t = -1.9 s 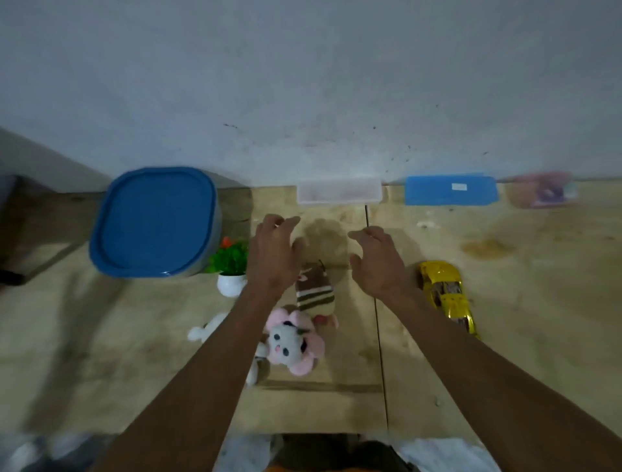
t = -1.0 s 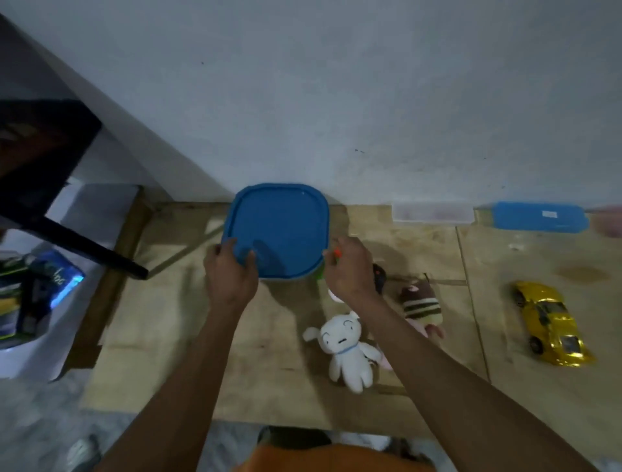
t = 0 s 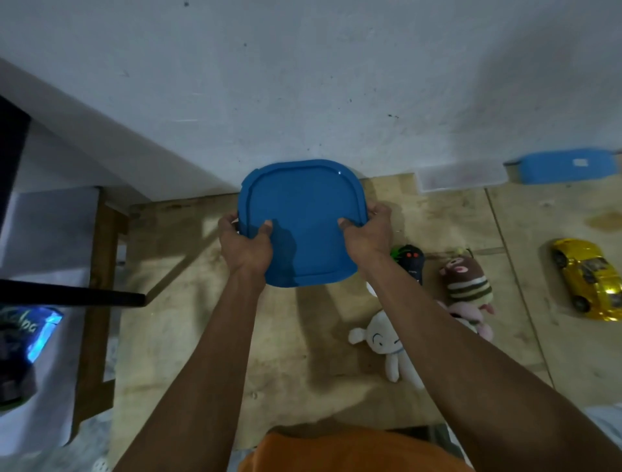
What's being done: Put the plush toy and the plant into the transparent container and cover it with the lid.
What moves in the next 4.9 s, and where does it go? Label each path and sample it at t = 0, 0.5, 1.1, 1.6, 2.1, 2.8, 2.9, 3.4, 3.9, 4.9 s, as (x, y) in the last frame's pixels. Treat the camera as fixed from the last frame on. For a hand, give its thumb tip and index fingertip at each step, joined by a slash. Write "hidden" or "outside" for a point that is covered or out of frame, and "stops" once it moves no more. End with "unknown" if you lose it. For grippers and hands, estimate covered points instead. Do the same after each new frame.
blue container lid: (302, 223) (301, 223) (297, 229) (287, 363) (293, 356) stops
white plush dog: (389, 345) (389, 345) (389, 345) (389, 345) (389, 345) (395, 319) (394, 319) (393, 318) (268, 214) (282, 222)
pink flower plush: (468, 319) (468, 319) (468, 319) (468, 319) (468, 319) (450, 331) (448, 324) (470, 331) (362, 232) (333, 253)
brown striped plush: (466, 281) (466, 281) (466, 281) (466, 281) (466, 281) (466, 281) (465, 281) (470, 274) (358, 170) (319, 200)
left hand: (268, 220)/(239, 213) (279, 238)/(243, 221) (284, 243)/(227, 232) (281, 382)/(225, 368) (284, 365)/(230, 349) (426, 326)/(401, 302) (425, 322)/(400, 299) (431, 320)/(407, 297) (297, 206)/(269, 184) (318, 215)/(300, 195)
right hand: (343, 217)/(365, 205) (337, 220)/(362, 211) (337, 233)/(372, 214) (332, 356)/(344, 341) (346, 357)/(352, 332) (443, 304)/(466, 270) (446, 300)/(469, 267) (467, 286)/(491, 253) (348, 186)/(373, 140) (415, 203)/(426, 181)

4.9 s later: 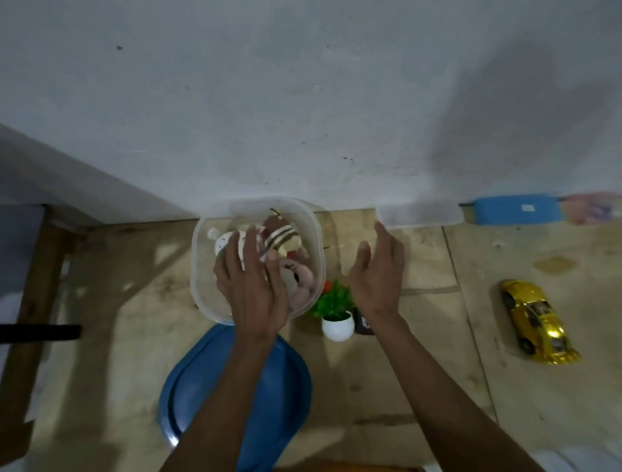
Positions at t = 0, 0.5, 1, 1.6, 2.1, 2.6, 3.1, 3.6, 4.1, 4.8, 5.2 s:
blue container lid: (236, 399) (236, 399) (236, 399) (236, 399) (236, 399) (236, 399) (236, 399) (246, 416) (272, 368) (258, 258) (258, 257)
small plant in white pot: (335, 311) (346, 301) (342, 312) (262, 277) (255, 259) (252, 272) (249, 286) (249, 286) hidden hidden hidden
black remote control: (363, 322) (379, 309) (395, 314) (339, 264) (321, 270) (304, 276) (287, 282) (287, 282) (287, 282) hidden hidden
left hand: (268, 253)/(251, 231) (358, 312)/(340, 292) (364, 315)/(339, 290) (279, 281)/(246, 258) (247, 256)/(237, 241) (257, 254)/(247, 229) (220, 343)/(197, 322) (208, 428)/(161, 431) (238, 371)/(190, 346) (229, 249)/(194, 225) (244, 253)/(197, 228)
right hand: (367, 244)/(379, 222) (375, 302)/(376, 281) (382, 319)/(389, 296) (328, 266)/(336, 236) (263, 249)/(281, 217) (268, 249)/(284, 217) (286, 331)/(284, 316) (293, 392)/(308, 358) (325, 362)/(346, 325) (299, 253)/(325, 232) (290, 253)/(316, 223)

